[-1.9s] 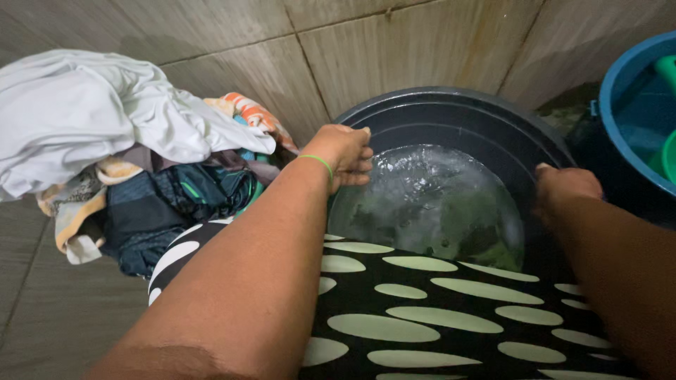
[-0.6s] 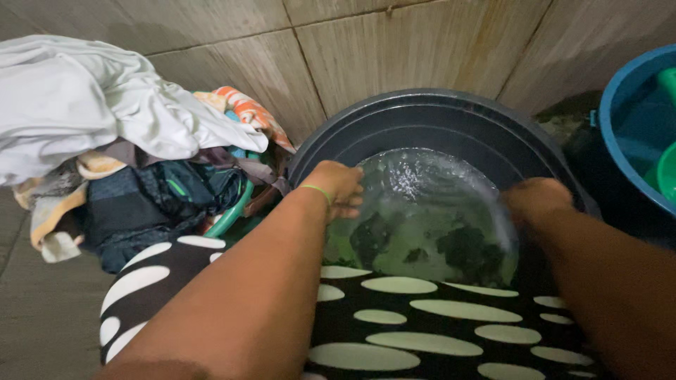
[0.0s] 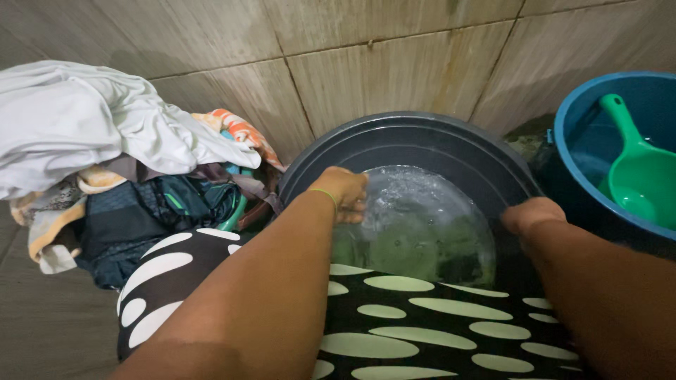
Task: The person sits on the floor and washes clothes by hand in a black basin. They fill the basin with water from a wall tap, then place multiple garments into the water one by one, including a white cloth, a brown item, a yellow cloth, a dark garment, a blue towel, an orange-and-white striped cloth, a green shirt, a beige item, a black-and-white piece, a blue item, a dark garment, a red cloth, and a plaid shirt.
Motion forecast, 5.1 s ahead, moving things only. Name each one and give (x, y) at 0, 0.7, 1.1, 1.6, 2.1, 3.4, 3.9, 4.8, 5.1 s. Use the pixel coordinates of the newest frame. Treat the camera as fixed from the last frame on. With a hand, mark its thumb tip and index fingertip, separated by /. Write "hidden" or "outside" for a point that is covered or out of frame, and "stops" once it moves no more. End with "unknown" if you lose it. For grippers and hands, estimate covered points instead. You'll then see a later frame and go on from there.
black plastic basin: (412, 224) (412, 224) (412, 224) (412, 224) (412, 204) (416, 214) (417, 198) (426, 184) (432, 182)
left hand: (367, 179)/(367, 185) (372, 186)/(371, 194) (332, 195)/(328, 203) (348, 176)/(345, 186) (339, 158)/(334, 164) (317, 167)/(310, 165) (309, 155)/(298, 152) (312, 133)/(292, 131) (315, 134)/(296, 133)
right hand: (508, 211)/(522, 217) (509, 211)/(524, 218) (506, 211)/(521, 212) (488, 180)/(501, 173) (478, 170)/(491, 152) (491, 152)/(509, 146) (494, 131)/(510, 124) (507, 116)/(529, 101) (510, 119)/(531, 103)

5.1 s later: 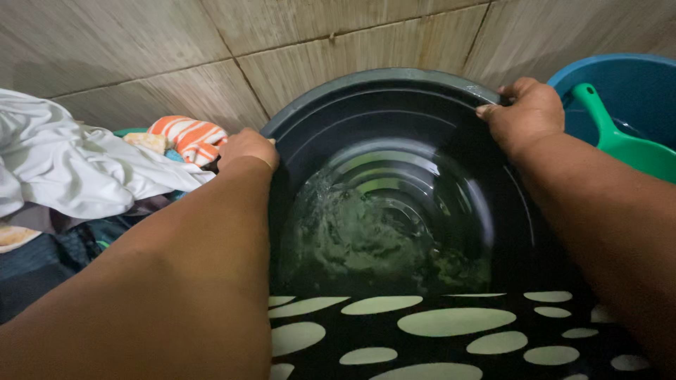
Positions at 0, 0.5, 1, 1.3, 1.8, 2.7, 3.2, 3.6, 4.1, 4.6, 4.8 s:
black plastic basin: (401, 201) (402, 193) (406, 185) (408, 184) (410, 181) (416, 161) (419, 159) (416, 157) (418, 158) (414, 155) (412, 155)
left hand: (273, 142)/(253, 142) (316, 53)/(304, 77) (281, 31)/(296, 72) (296, 43)/(281, 70) (308, 55)/(290, 89) (302, 61)/(287, 64) (299, 62)/(285, 64) (298, 66)/(285, 65) (295, 74)/(282, 69) (283, 74)/(266, 69) (284, 76)/(265, 70)
right hand: (481, 113)/(502, 95) (482, 91)/(505, 83) (566, 25)/(552, 41) (557, 15)/(548, 41) (506, 16)/(519, 15) outside (460, 38)/(483, 11) (477, 37)/outside (487, 31)/outside (476, 30)/outside (478, 29)/outside

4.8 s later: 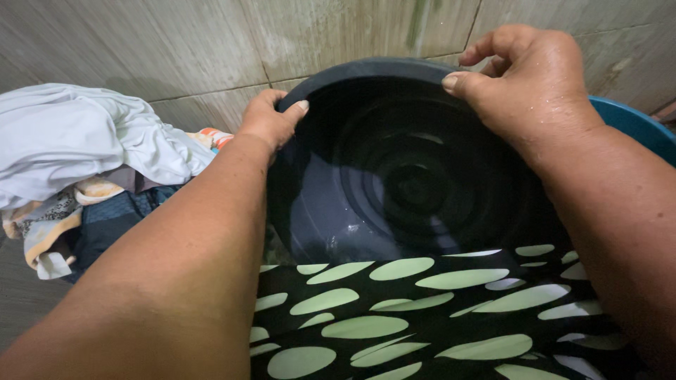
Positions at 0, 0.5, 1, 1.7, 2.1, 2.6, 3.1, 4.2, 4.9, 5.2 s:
black plastic basin: (407, 171) (405, 167) (401, 150) (384, 160) (386, 161) (389, 160) (389, 161) (388, 161) (391, 161) (395, 153)
left hand: (306, 107)/(291, 102) (298, 98)/(280, 91) (284, 81)/(266, 68) (270, 107)/(253, 89) (268, 116)/(257, 88) (269, 119)/(257, 89) (269, 120)/(257, 88) (269, 124)/(258, 89) (269, 122)/(256, 86) (272, 117)/(257, 80)
right hand: (455, 83)/(469, 60) (450, 70)/(471, 56) (450, 66)/(472, 57) (432, 97)/(456, 96) (434, 96)/(461, 94) (437, 98)/(465, 99) (439, 95)/(469, 96) (437, 97)/(468, 97) (442, 96)/(470, 96) (435, 86)/(467, 60)

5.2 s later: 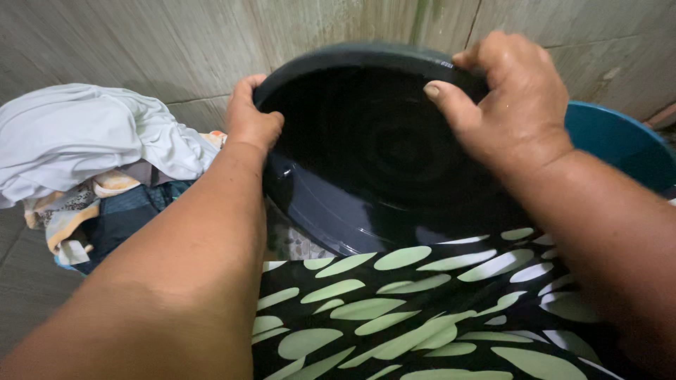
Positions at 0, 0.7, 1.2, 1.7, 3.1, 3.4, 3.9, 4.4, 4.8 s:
black plastic basin: (396, 153) (402, 164) (398, 158) (397, 161) (391, 211) (380, 214) stops
left hand: (276, 117)/(262, 80) (309, 129)/(296, 91) (324, 161)/(314, 132) (329, 172)/(323, 145) (341, 179)/(336, 158) (351, 176)/(346, 157) (369, 186)/(364, 169) (362, 180)/(355, 163) (368, 186)/(361, 170)
right hand: (436, 89)/(466, 66) (452, 87)/(466, 57) (440, 104)/(451, 62) (459, 88)/(460, 52) (430, 157)/(432, 132) (421, 143)/(421, 119) (418, 200)/(408, 177) (447, 222)/(437, 199) (427, 210)/(416, 189)

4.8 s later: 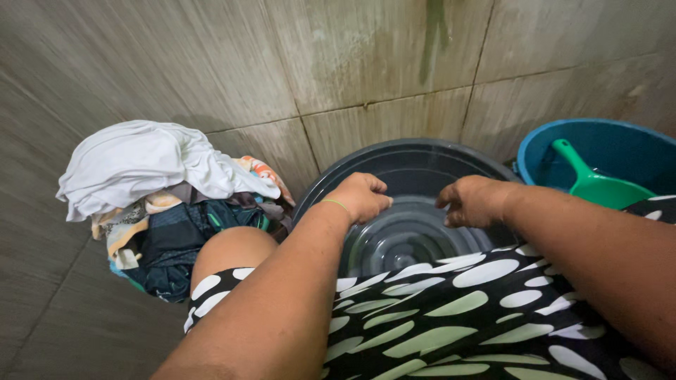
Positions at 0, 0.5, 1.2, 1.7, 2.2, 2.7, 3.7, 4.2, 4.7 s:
left hand: (391, 203)/(384, 189) (372, 204)/(365, 192) (364, 201)/(357, 190) (379, 180)/(374, 169) (375, 189)/(369, 175) (377, 191)/(370, 177) (382, 185)/(377, 178) (326, 187)/(329, 178) (380, 197)/(379, 191)
right hand: (449, 224)/(439, 205) (441, 224)/(432, 205) (440, 225)/(432, 206) (438, 223)/(431, 204) (436, 223)/(428, 206) (419, 226)/(422, 223) (373, 247)/(372, 248) (352, 180)/(355, 185) (414, 114)/(414, 118)

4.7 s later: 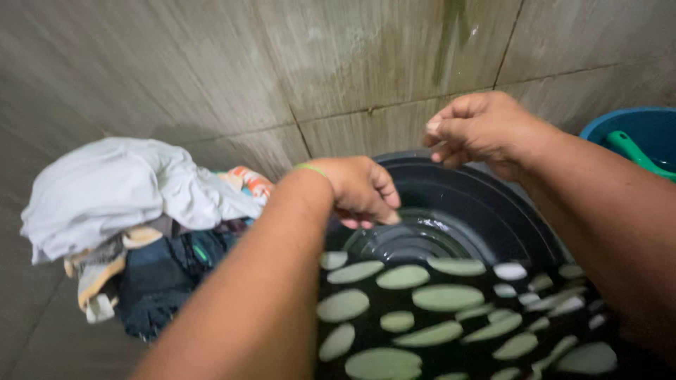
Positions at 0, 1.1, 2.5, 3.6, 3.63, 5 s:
left hand: (393, 223)/(392, 213) (478, 86)/(469, 96) (438, 28)/(444, 28) (424, 73)/(428, 69) (424, 72)/(428, 69) (425, 65)/(429, 62)
right hand: (432, 126)/(431, 130) outside outside outside stops

